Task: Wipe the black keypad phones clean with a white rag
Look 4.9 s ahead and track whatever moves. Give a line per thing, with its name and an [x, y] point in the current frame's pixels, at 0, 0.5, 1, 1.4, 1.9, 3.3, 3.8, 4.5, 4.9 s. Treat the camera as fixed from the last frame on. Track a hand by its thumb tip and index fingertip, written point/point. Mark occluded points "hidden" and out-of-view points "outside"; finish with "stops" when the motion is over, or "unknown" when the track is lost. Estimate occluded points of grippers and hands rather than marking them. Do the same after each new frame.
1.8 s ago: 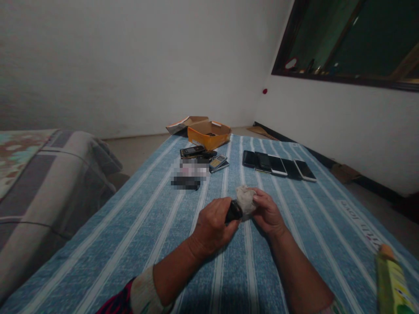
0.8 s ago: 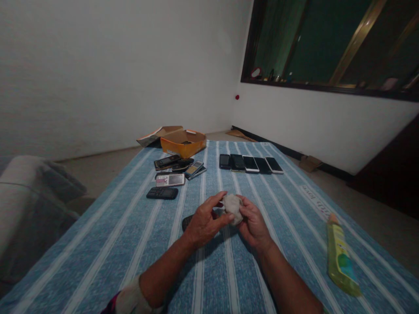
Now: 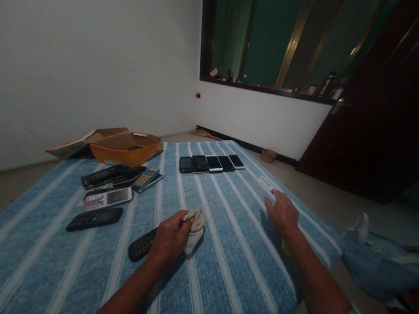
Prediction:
black keypad phone: [148, 242] [148, 242] [148, 242] [148, 242] [148, 242] [148, 242] [148, 242] [164, 237] [165, 222]
white rag: [194, 229] [195, 223] [207, 226] [206, 226] [203, 222] [204, 231] [199, 237] [186, 216] [187, 217]
yellow-green spray bottle: [287, 246] [282, 229] [256, 244] [238, 257] [238, 261] [283, 228] stops
left hand: [195, 219]/[197, 222] [193, 214]/[197, 215] [203, 216]/[208, 217] [203, 217]/[208, 216] [200, 214]/[204, 212] [206, 223]/[206, 222] [202, 229]/[203, 226] [172, 247]/[166, 236] [180, 230]/[179, 219]
right hand: [256, 200]/[259, 194] [270, 197]/[272, 189] [247, 210]/[243, 192] [220, 223]/[217, 204] [220, 221]/[215, 209] [241, 218]/[238, 205] [200, 238]/[197, 220] [183, 217]/[184, 208] [188, 212]/[181, 210]

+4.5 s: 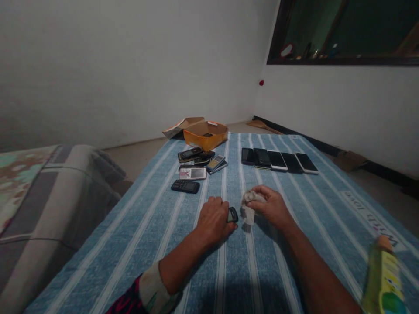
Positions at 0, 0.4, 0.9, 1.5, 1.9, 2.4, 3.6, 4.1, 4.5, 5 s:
black keypad phone: [230, 215] [234, 203] [230, 195] [225, 186] [224, 186] [223, 184] [226, 186] [227, 191] stops
white rag: [251, 204] [250, 204] [241, 194] [235, 188] [236, 192] [235, 192] [245, 189] [238, 193] [246, 189] [237, 193]
left hand: [233, 225]/[228, 213] [243, 214]/[242, 203] [236, 201]/[238, 191] [230, 195]/[232, 184] [233, 195]/[232, 185] [233, 192]/[230, 184] [236, 197]/[234, 185] [233, 198]/[237, 190] [239, 200]/[238, 188] [234, 200]/[236, 191]
right hand: [248, 203]/[249, 195] [252, 200]/[246, 196] [246, 191]/[235, 189] [238, 186]/[230, 187] [239, 191]/[232, 193] [238, 191]/[233, 195] [246, 184]/[240, 172] [237, 188]/[234, 192] [241, 184]/[239, 187] [237, 189]/[234, 192]

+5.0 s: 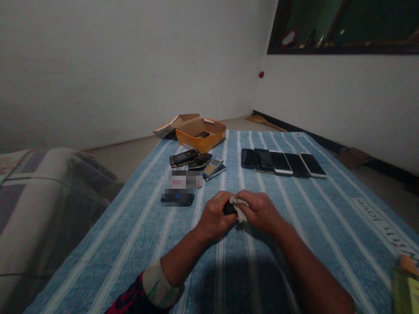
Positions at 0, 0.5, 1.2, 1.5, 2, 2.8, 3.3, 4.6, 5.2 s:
white rag: [239, 208] [241, 206] [255, 199] [260, 198] [250, 209] [245, 204] [244, 207] [245, 204] [244, 207]
left hand: [236, 215]/[238, 205] [236, 214]/[237, 203] [243, 217]/[240, 202] [244, 218]/[240, 201] [244, 219]/[242, 206] [243, 218]/[241, 204] [241, 217]/[239, 205] [244, 224]/[242, 210] [242, 220]/[240, 208]
right hand: [239, 203]/[236, 206] [239, 202]/[235, 203] [248, 192]/[248, 192] [253, 191]/[251, 187] [243, 205]/[244, 203] [241, 199]/[242, 201] [238, 202]/[239, 204] stops

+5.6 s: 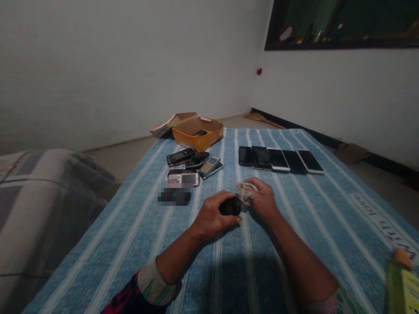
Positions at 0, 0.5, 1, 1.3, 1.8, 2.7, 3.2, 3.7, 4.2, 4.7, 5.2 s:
white rag: [245, 193] [252, 195] [252, 197] [254, 203] [253, 202] [248, 206] [241, 203] [241, 207] [246, 209] [240, 207] [240, 208]
right hand: [242, 187]/[242, 189] [247, 188]/[246, 185] [247, 192]/[248, 190] [251, 193]/[254, 195] [248, 195]/[249, 198] [241, 207]/[239, 196] [235, 197]/[237, 201] [237, 195]/[231, 198] [239, 202]/[236, 203] [237, 198]/[235, 203] [238, 198]/[237, 204]

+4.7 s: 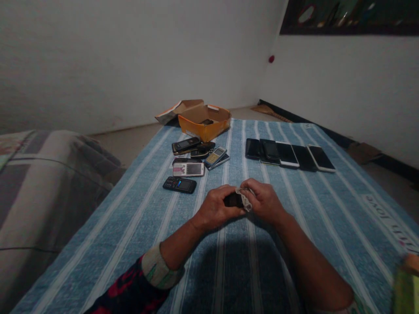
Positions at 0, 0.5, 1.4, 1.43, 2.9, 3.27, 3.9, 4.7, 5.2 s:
black keypad phone: [232, 201] [230, 199] [232, 201] [233, 201] [237, 207] [242, 211] [241, 205] [237, 201] [233, 201]
white rag: [245, 200] [245, 201] [242, 196] [242, 197] [243, 192] [244, 187] [274, 190] [265, 193] [246, 199]
left hand: [245, 212]/[243, 199] [245, 211]/[244, 197] [245, 213]/[243, 197] [246, 213]/[244, 196] [250, 215]/[246, 204] [253, 221]/[251, 206] [254, 219]/[249, 200] [251, 211]/[246, 195] [246, 209]/[245, 199]
right hand: [242, 190]/[240, 195] [244, 191]/[242, 197] [242, 188]/[238, 192] [243, 187]/[239, 190] [244, 182]/[240, 185] [250, 180]/[244, 179] [264, 178]/[264, 180] [256, 181]/[255, 182] [242, 187]/[243, 192]

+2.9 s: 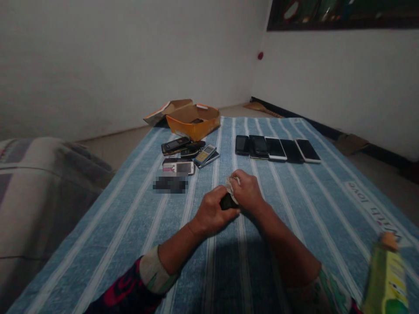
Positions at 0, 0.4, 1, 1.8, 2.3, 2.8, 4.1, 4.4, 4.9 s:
black keypad phone: [227, 202] [231, 206] [229, 201] [225, 197] [222, 198] [230, 205] [233, 207] stops
white rag: [232, 188] [234, 184] [259, 184] [252, 187] [234, 194] [236, 188] [234, 186] [241, 183] [237, 185]
left hand: [239, 210]/[234, 200] [241, 215]/[240, 201] [242, 213]/[237, 195] [239, 205]/[234, 190] [235, 204]/[234, 194] [241, 213]/[239, 202] [241, 215]/[237, 206] [243, 216]/[243, 200] [241, 212]/[241, 200]
right hand: [233, 179]/[229, 182] [238, 176]/[234, 176] [249, 173]/[250, 175] [242, 176]/[242, 177] [230, 183]/[231, 188] [236, 179]/[235, 180] [235, 178]/[234, 178] [244, 171]/[241, 176] [239, 177]/[238, 179]

